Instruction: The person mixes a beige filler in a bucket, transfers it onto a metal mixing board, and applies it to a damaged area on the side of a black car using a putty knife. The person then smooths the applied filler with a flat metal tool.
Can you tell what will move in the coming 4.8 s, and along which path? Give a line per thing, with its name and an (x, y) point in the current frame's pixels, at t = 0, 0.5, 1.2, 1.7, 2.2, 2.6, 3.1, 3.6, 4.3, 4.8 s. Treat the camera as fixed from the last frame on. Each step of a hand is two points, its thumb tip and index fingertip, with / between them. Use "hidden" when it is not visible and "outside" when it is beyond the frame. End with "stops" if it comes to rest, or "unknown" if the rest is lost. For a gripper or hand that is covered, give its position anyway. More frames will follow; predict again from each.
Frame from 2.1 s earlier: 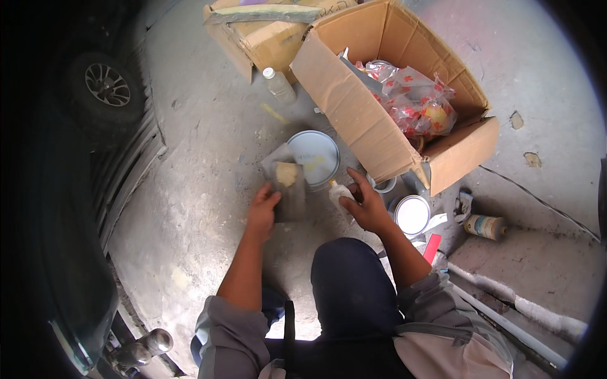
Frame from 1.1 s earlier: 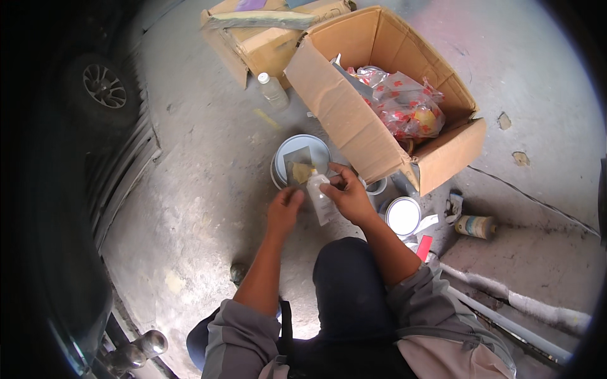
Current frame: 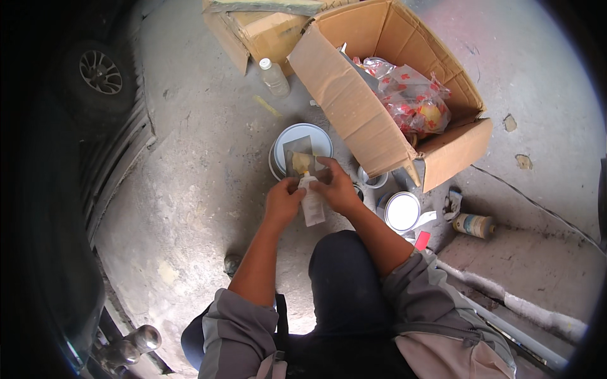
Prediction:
metal mixing plate with beige filler: (302, 169) (300, 166) (300, 164) (299, 164) (299, 164) (300, 165) (299, 166) (302, 169) (298, 177) (289, 180)
white hardener tube: (311, 199) (311, 196) (311, 191) (311, 189) (312, 192) (315, 193) (317, 190) (326, 191) (410, 204) (401, 216)
left hand: (302, 189)/(300, 184) (304, 186)/(299, 182) (304, 182)/(300, 180) (303, 181)/(300, 180) (303, 183)/(300, 181) (307, 184)/(302, 182) (308, 181)/(301, 179) (315, 182)/(309, 181) (295, 186)/(291, 184) (283, 192)/(282, 184)
right hand: (312, 185)/(318, 161) (312, 182)/(313, 160) (311, 177)/(311, 158) (310, 177)/(311, 158) (311, 178)/(312, 160) (314, 180)/(316, 160) (314, 175)/(318, 156) (322, 177)/(327, 156) (411, 209)/(409, 192) (388, 228)/(389, 217)

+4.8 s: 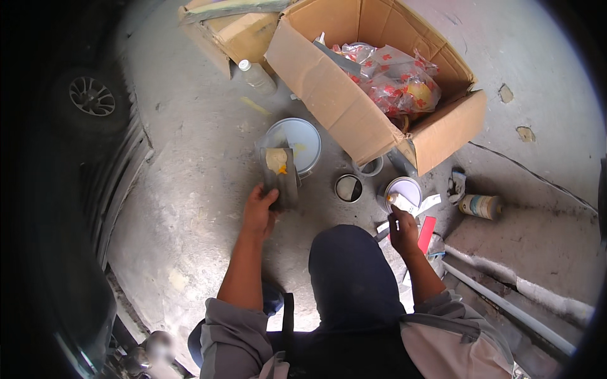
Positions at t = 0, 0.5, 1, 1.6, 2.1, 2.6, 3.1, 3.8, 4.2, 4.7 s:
flat metal scraper: (273, 144) (275, 113) (458, 252) hidden hidden hidden hidden hidden hidden hidden
left hand: (276, 190)/(275, 181) (265, 201)/(271, 184) unknown
right hand: (389, 217)/(390, 205) (306, 189)/(310, 140) (559, 286)/(521, 82) unknown

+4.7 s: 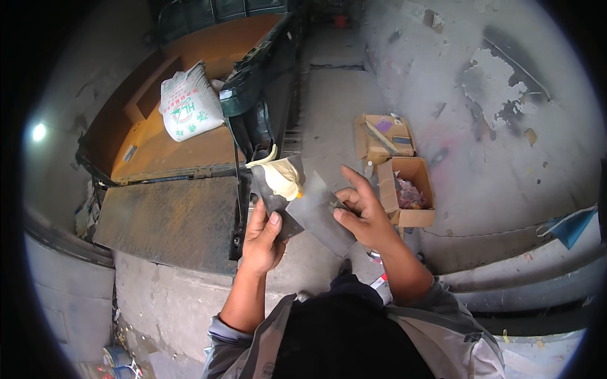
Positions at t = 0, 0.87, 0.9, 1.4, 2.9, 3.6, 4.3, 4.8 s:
metal mixing plate with beige filler: (281, 197) (286, 227) (287, 227) (272, 204) (285, 212) (282, 233) (262, 216) (265, 215)
flat metal scraper: (322, 214) (307, 201) (311, 199) (300, 204) (324, 207) (301, 202) (293, 210) (326, 185)
left hand: (274, 215)/(273, 187) (250, 221)/(288, 210) (252, 221)/(288, 210) (256, 211)/(268, 192) (280, 222)/(289, 205) (250, 230)/(282, 218) (242, 221)/(259, 205) (237, 222)/(265, 198)
right hand: (336, 214)/(342, 168) (332, 218)/(304, 181) (334, 215)/(305, 179) (322, 214)/(297, 182) (336, 204)/(329, 167) (326, 214)/(294, 197) (319, 224)/(285, 206) (342, 203)/(327, 174)

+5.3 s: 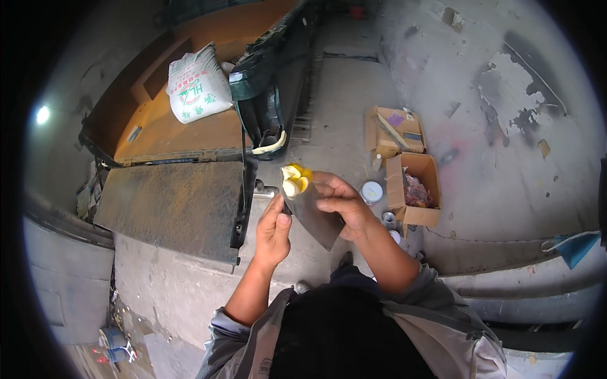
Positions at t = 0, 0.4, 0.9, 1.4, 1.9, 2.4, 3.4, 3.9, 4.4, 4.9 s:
metal mixing plate with beige filler: (285, 208) (280, 227) (268, 195) (272, 220) (255, 194) (277, 206) (257, 196) (258, 211) (247, 204) (279, 211)
flat metal scraper: (313, 208) (299, 204) (295, 204) (293, 197) (318, 215) (321, 173) (281, 195) (287, 192) (325, 173) (312, 191)
left hand: (283, 215)/(282, 189) (247, 220)/(286, 208) (251, 206)/(266, 185) (237, 215)/(270, 199) (233, 204)/(253, 179) (259, 212)/(276, 196) (244, 211)/(250, 186) (231, 218)/(253, 196) (216, 216)/(246, 185) (270, 216)/(273, 191)
right hand: (321, 204)/(310, 175) (329, 222)/(306, 208) (309, 214)/(290, 194) (325, 212)/(294, 199) (335, 215)/(322, 191) (338, 185)/(327, 157) (299, 211)/(273, 195) (316, 213)/(283, 201) (333, 196)/(317, 169) (326, 187)/(311, 155)

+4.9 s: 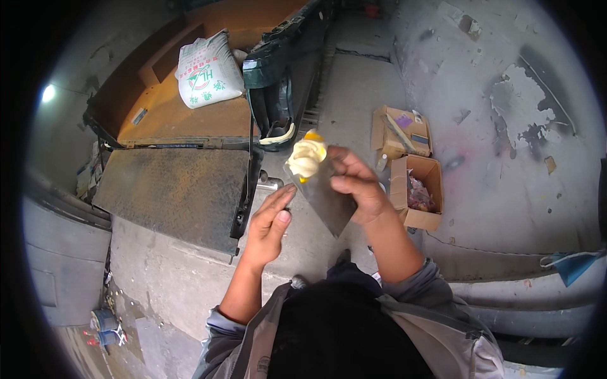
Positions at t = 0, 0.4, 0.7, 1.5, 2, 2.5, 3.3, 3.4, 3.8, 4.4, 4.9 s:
metal mixing plate with beige filler: (285, 206) (278, 227) (271, 198) (269, 221) (253, 192) (278, 209) (266, 194) (261, 187) (269, 221) (273, 203) (283, 222)
flat metal scraper: (322, 188) (305, 203) (316, 161) (286, 193) (314, 218) (330, 166) (299, 178) (283, 191) (282, 189) (303, 201) (305, 197)
left hand: (277, 211)/(280, 185) (242, 221)/(281, 206) (246, 205)/(272, 183) (230, 218)/(269, 200) (229, 206)/(250, 176) (249, 208)/(279, 193) (252, 205)/(261, 181) (248, 204)/(256, 178) (229, 218)/(267, 200) (265, 209)/(268, 178) (246, 216)/(283, 201)
right hand: (337, 185)/(323, 151) (328, 220)/(301, 204) (323, 187)/(303, 160) (316, 209)/(284, 200) (332, 212)/(321, 184) (347, 191)/(339, 149) (312, 202)/(294, 172) (305, 210)/(284, 184) (310, 206)/(276, 185) (313, 200)/(305, 170) (324, 217)/(304, 186)

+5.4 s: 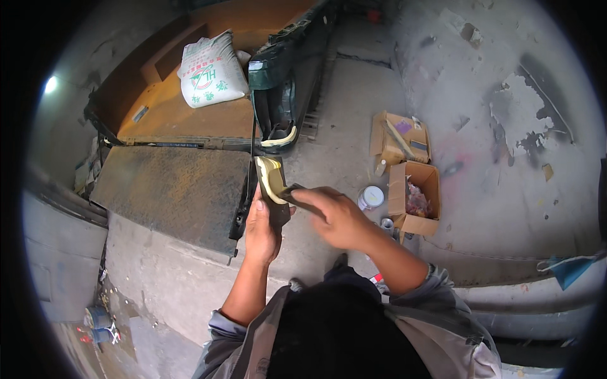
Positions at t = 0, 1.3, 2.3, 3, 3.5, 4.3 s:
metal mixing plate with beige filler: (273, 191) (299, 197) (278, 191) (277, 212) (286, 209) (281, 195)
flat metal scraper: (303, 202) (330, 195) (313, 174) (320, 180) (313, 204) (343, 166)
left hand: (259, 199)/(270, 176) (293, 208)/(296, 187) (260, 198)/(270, 177) (240, 205)/(276, 190) (280, 204)/(284, 179) (256, 200)/(281, 182)
right hand: (314, 208)/(300, 185) (342, 191)/(339, 159) (320, 199)/(302, 171) (334, 194)/(318, 173) (321, 203)/(315, 174) (352, 181)/(354, 150)

